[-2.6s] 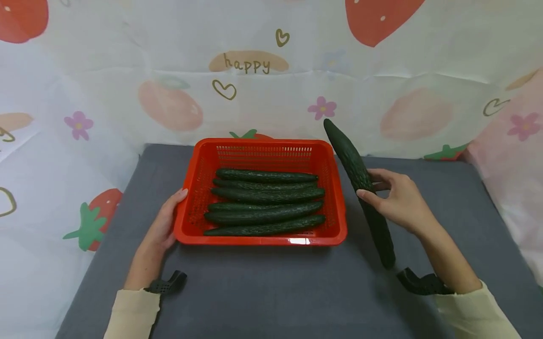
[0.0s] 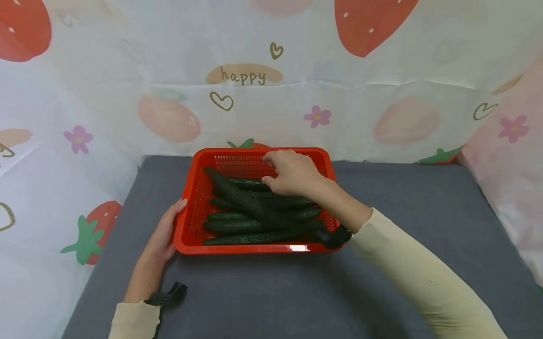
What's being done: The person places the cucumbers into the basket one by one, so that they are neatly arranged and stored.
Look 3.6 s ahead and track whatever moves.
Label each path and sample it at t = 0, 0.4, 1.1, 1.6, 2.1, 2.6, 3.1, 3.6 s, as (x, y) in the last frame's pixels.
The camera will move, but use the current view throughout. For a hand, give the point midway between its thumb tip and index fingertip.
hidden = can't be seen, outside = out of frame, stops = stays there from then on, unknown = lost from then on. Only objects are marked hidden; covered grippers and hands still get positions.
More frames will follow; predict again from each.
right hand: (261, 172) (270, 176) (283, 176) (293, 178) (291, 181) (298, 182) (307, 185) (316, 186)

